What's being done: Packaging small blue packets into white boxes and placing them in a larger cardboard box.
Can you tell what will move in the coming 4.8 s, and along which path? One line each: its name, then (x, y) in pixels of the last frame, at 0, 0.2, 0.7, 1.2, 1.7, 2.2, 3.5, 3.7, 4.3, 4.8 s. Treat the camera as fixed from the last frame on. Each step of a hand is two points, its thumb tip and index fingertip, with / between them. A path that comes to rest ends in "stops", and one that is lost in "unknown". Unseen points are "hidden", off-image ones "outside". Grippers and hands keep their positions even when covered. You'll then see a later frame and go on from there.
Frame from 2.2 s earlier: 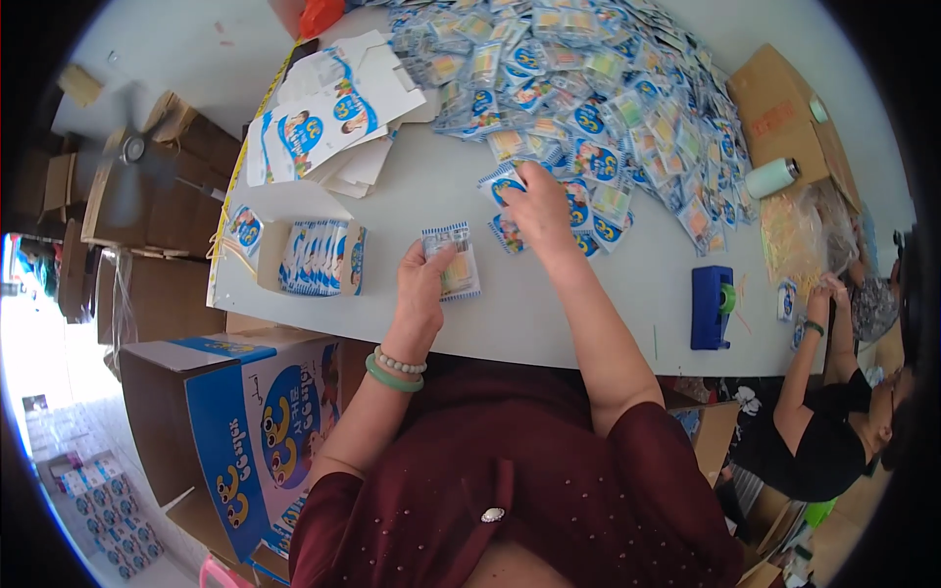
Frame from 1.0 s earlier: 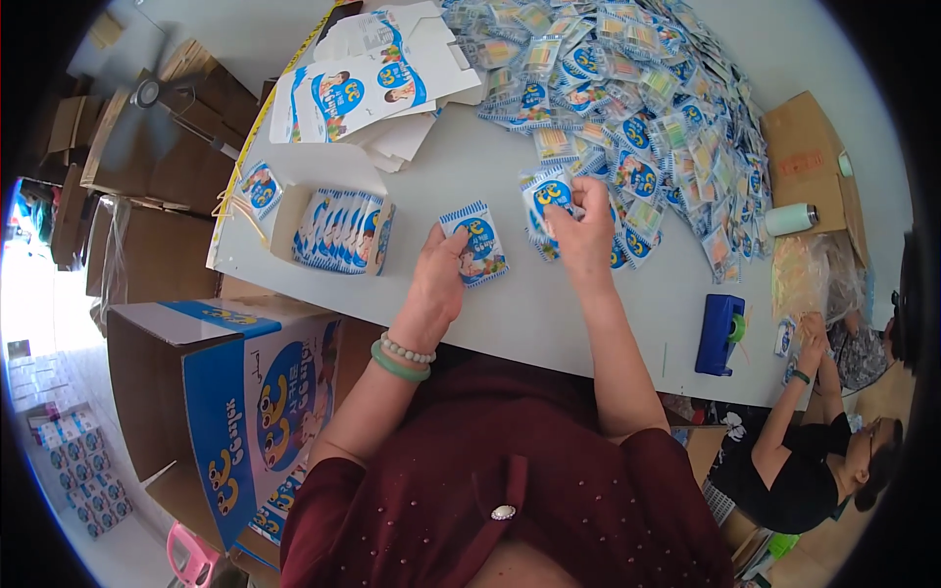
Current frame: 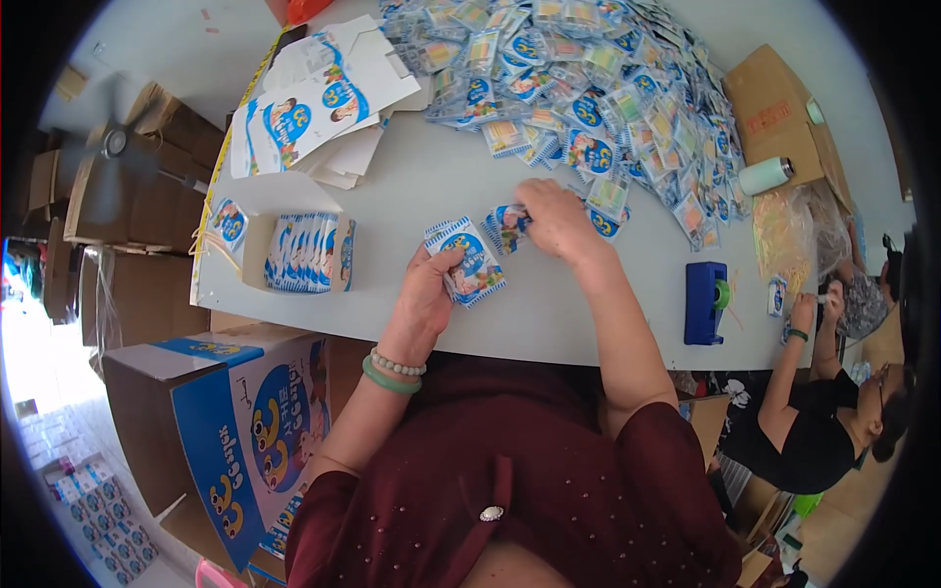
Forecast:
stack of blue packets: (465, 262) (456, 258) (462, 265) (446, 280) (452, 282) (452, 279) (454, 272) (454, 273) (450, 275) (418, 258)
blue candy packet: (507, 226) (514, 217) (467, 263) (455, 281) (455, 284) (454, 282) hidden hidden hidden hidden
blue candy packet: (607, 196) (607, 196) (607, 196) (481, 230) (544, 231) (507, 253) (458, 275) (456, 276) (453, 277) hidden
blue candy packet: hidden hidden hidden hidden (511, 227) (508, 224) (550, 241) (547, 232) (519, 243) (421, 242)
left hand: (457, 247)/(458, 232) (446, 242)/(447, 231) (453, 239)/(456, 234) (437, 254)/(441, 251) (443, 260)/(443, 253) (442, 256)/(441, 250) (453, 256)/(443, 243) (454, 258)/(444, 244) (449, 258)/(441, 245) (409, 248)/(415, 226)
right hand: (532, 220)/(532, 215) (529, 231)/(535, 215) (530, 234)/(547, 218) (511, 246)/(506, 218) (555, 233)/(560, 218) (529, 251)/(528, 245) (563, 238)/(574, 233) (559, 242)/(574, 231) (528, 258)/(532, 241) (435, 256)/(451, 248)

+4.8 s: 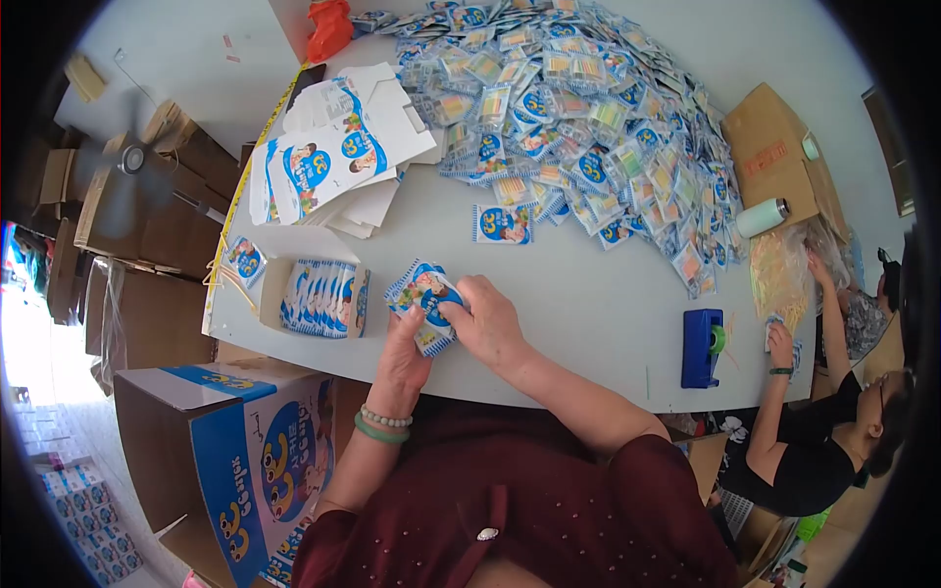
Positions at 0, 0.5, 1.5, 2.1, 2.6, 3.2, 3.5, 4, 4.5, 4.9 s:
stack of blue packets: (426, 310) (422, 310) (433, 327) (419, 330) (385, 327) (428, 340) (431, 338) (434, 340) (437, 339) (442, 336)
blue candy packet: (429, 295) (422, 308) (433, 327) hidden hidden hidden hidden hidden hidden hidden
blue candy packet: hidden hidden (489, 301) hidden hidden (510, 306) (513, 273) (537, 251) (566, 265) (561, 265)
left hand: (419, 302)/(424, 280) (414, 305)/(417, 284) (425, 323)/(426, 306) (399, 322)/(410, 306) (378, 313)/(391, 293) (421, 334)/(426, 311) (418, 334)/(425, 312) (423, 335)/(430, 316) (429, 334)/(434, 314) (434, 332)/(437, 311)
right hand: (443, 309)/(458, 302) (494, 178)/(478, 148) (507, 319)/(508, 301) (489, 317)/(500, 306) (467, 350)/(470, 338) (514, 339)/(523, 319) (513, 292)/(523, 272) (540, 270)/(549, 249) (563, 280)/(572, 263) (527, 277)/(529, 252)

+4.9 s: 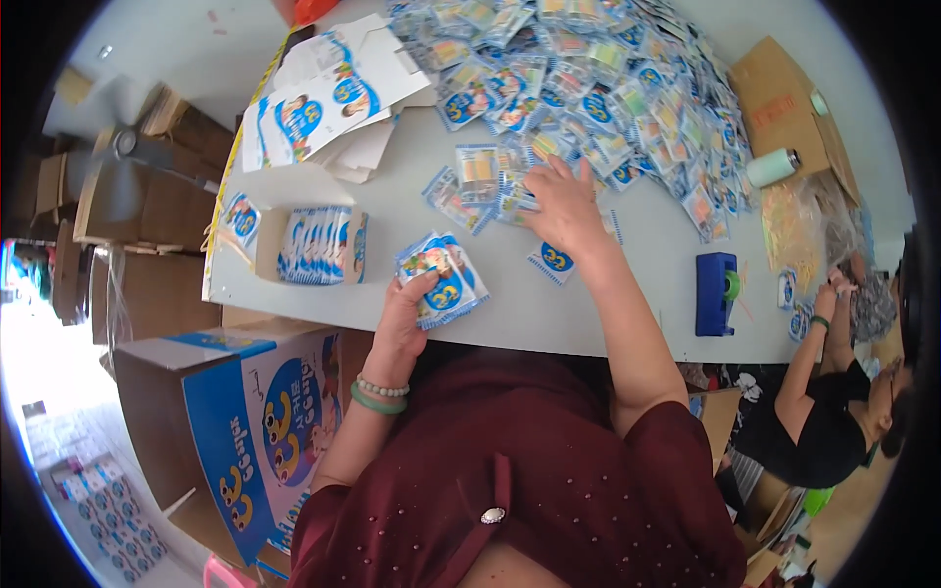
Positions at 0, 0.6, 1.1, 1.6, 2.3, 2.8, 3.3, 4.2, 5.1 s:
stack of blue packets: (443, 279) (438, 274) (432, 271) (450, 275) (273, 242) (315, 242) (328, 237) hidden hidden
open white display box: (313, 243) (313, 243) (313, 243) (313, 243) (313, 243) (313, 243) (313, 243) (313, 247) (439, 267)
blue candy packet: (518, 200) (495, 244) (506, 261) (492, 269) (278, 237) hidden hidden hidden hidden
left hand: (434, 274)/(437, 254) (439, 270)/(430, 248) (435, 267)/(422, 248) (459, 269)/(442, 241) (282, 231)/(257, 207) (334, 239)/(269, 216) (350, 251)/(286, 205) (265, 244)/(256, 236) (449, 288)/(443, 277)
right hand: (530, 216)/(531, 191) (510, 254)/(516, 216) (520, 266)/(499, 246) (496, 274)/(479, 241) (358, 258)/(340, 217) (413, 267)/(403, 256) (401, 283)/(393, 273) (352, 246)/(366, 200) (492, 239)/(482, 208)

